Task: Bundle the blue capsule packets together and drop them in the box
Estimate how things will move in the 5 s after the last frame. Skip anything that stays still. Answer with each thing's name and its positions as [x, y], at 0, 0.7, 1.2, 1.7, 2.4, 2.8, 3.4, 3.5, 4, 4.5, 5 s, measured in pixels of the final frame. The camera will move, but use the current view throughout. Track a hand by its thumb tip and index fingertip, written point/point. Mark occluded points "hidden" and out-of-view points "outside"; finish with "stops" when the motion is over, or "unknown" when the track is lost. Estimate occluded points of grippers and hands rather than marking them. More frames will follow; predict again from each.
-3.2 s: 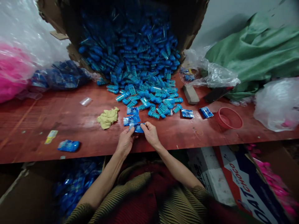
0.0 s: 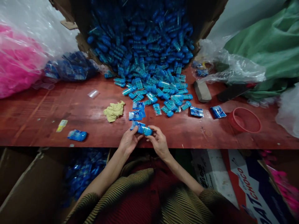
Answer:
blue capsule bottle: [145, 130] [146, 131] [144, 131] [94, 129] stops
blue capsule bottle: [157, 110] [157, 110] [157, 110] [157, 110] [157, 110] [157, 110] [156, 107] [155, 106] [156, 116] [155, 119] [155, 121]
blue printed wrapper sleeve: [139, 128] [144, 129] [142, 130] [93, 129] stops
blue printed wrapper sleeve: hidden hidden [135, 116] [135, 116] [135, 116] [140, 119] [145, 122] [144, 123] stops
left hand: [139, 126]/[138, 126] [147, 131]/[149, 127] [146, 130]/[146, 129] [102, 132]/[95, 126] [138, 117]/[137, 119] [141, 117]/[139, 118] [141, 119]/[140, 124] [140, 119]/[140, 125] [138, 123]/[140, 126] stops
right hand: [147, 135]/[148, 128] [148, 140]/[147, 120] [147, 137]/[144, 124] [138, 117]/[136, 113] [139, 119]/[137, 114] [142, 116]/[143, 121] [151, 109]/[153, 108] [152, 109]/[155, 105] [158, 117]/[158, 109] [158, 122]/[158, 112] [157, 126]/[158, 116]

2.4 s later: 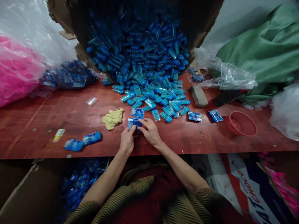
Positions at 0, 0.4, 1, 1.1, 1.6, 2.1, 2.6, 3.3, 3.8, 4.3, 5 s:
blue capsule bottle: [156, 115] [156, 115] [155, 113] [154, 112] [156, 124] [155, 127] [155, 129] [155, 130] [146, 134] [150, 134] [151, 134]
blue printed wrapper sleeve: [135, 123] [140, 126] [145, 129] [144, 130] [143, 130] [144, 131] [143, 131] [144, 130] [141, 131] [148, 131] [150, 133]
left hand: [138, 124]/[136, 125] [141, 124]/[139, 125] [141, 126]/[139, 131] [140, 126]/[140, 132] [138, 130]/[140, 133] [139, 130]/[140, 133] [138, 129]/[140, 133] [140, 128]/[141, 132] [144, 129]/[143, 131] [149, 133]/[150, 129] [151, 134]/[153, 135]
right hand: [138, 126]/[137, 120] [142, 123]/[143, 128] [150, 116]/[152, 114] [152, 115]/[154, 111] [158, 124]/[157, 116] [158, 129]/[158, 119] [157, 134]/[157, 123] [156, 136]/[158, 126] [150, 140]/[149, 133] [151, 143]/[151, 123] [152, 142]/[149, 128]

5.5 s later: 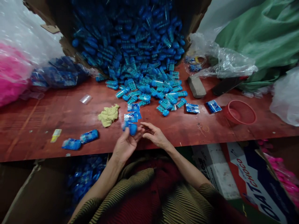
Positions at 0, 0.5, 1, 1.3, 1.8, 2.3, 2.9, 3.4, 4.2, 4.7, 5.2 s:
blue capsule bottle: [130, 128] [84, 124] stops
blue capsule bottle: hidden [162, 110] [162, 110] [162, 110] [162, 110] [162, 110] [162, 110] [162, 110] [162, 110] [157, 113] [150, 118]
blue printed wrapper sleeve: [129, 128] [84, 124] stops
blue printed wrapper sleeve: [131, 117] [131, 117] [129, 117] [131, 116] [132, 116] [133, 114] [134, 115] [138, 120] [138, 118] [137, 120] [139, 122]
left hand: [125, 127]/[132, 126] [104, 128]/[110, 127] [115, 118]/[116, 117] [127, 118]/[125, 118] [131, 117]/[128, 117] [132, 116]/[129, 117] [131, 118]/[129, 118] [138, 118]/[136, 119] [136, 117]/[135, 121] [134, 122]/[134, 124] [136, 121]/[135, 125]
right hand: [142, 134]/[139, 123] [133, 118]/[133, 118] [133, 117]/[133, 116] [135, 115]/[135, 114] [136, 114]/[136, 114] [136, 112]/[135, 111] [141, 110]/[139, 112] [140, 117]/[140, 120] [147, 113]/[145, 118] [156, 116]/[157, 113] [155, 113]/[153, 108]

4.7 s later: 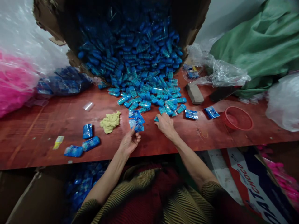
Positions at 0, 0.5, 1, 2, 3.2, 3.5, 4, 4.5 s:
blue capsule bottle: [157, 119] [151, 125] [156, 124] [150, 131] [149, 135] [145, 132] [144, 135] [145, 135]
blue printed wrapper sleeve: [139, 128] [140, 129] [138, 128] [139, 130] [141, 132] stops
left hand: [135, 128]/[135, 131] [137, 127]/[137, 131] [135, 127]/[134, 131] [136, 128]/[135, 132] [136, 128]/[134, 132] [140, 128]/[139, 129] [141, 132]/[143, 129] [145, 135]/[148, 131]
right hand: [156, 122]/[158, 119] [155, 120]/[154, 115] [155, 124]/[155, 117] [152, 134]/[147, 128] [150, 138]/[146, 131] [147, 138]/[143, 130] [147, 143]/[146, 123] [149, 147]/[143, 125]

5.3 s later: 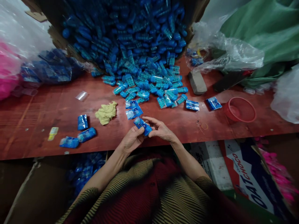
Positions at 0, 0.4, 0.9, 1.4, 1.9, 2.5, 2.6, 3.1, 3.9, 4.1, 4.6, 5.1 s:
left hand: [146, 127]/[148, 124] [145, 125]/[149, 123] [145, 125]/[149, 123] [145, 124]/[147, 123] [147, 126]/[150, 123] [145, 124]/[147, 124] [144, 123]/[147, 123] [142, 122]/[141, 122] [141, 122]/[140, 121] [141, 122]/[140, 122] [142, 122]/[140, 123] [143, 123]/[141, 124]
right hand: [147, 137]/[141, 118] [146, 134]/[142, 118] [145, 134]/[143, 116] [144, 133]/[142, 117] [146, 133]/[144, 117] [144, 133]/[143, 117] [144, 131]/[143, 115] [144, 130]/[145, 117] [143, 132]/[146, 116] stops

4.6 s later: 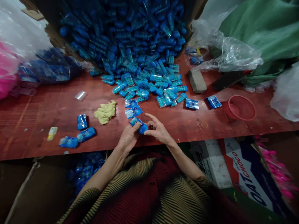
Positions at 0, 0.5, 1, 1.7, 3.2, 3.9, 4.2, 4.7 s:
blue capsule bottle: [86, 134] [86, 134] [86, 134] [86, 134] [86, 134] [61, 142] [69, 148] [56, 157]
blue capsule bottle: [82, 122] [82, 122] [82, 122] [82, 122] hidden [45, 156] hidden hidden
blue capsule bottle: [140, 126] [141, 125] [142, 125] [141, 125] [56, 106] [56, 106] [56, 106] [65, 121]
blue printed wrapper sleeve: [85, 135] [85, 135] [85, 135] [85, 135] hidden hidden hidden [55, 158]
blue printed wrapper sleeve: [82, 122] [82, 122] [82, 122] [82, 122] hidden [45, 156] hidden hidden
blue printed wrapper sleeve: [138, 124] [139, 124] [140, 124] [140, 125] [56, 106] [56, 106] [56, 106] [65, 121]
wrapped blue capsule packet: [69, 142] [69, 142] [69, 142] [69, 142] [69, 142] [50, 148] [51, 144] [51, 144]
left hand: [142, 121]/[140, 122] [142, 122]/[141, 123] [143, 124]/[144, 123] [144, 126]/[145, 124] [90, 120]/[79, 113] [79, 139]/[70, 134] [83, 111]/[76, 102] [82, 126]/[74, 121]
right hand: [143, 133]/[144, 114] [144, 132]/[144, 115] [145, 133]/[143, 116] [145, 133]/[143, 120] [137, 129]/[135, 127] [106, 122]/[102, 118] [101, 120]/[98, 110] [98, 118]/[99, 115]

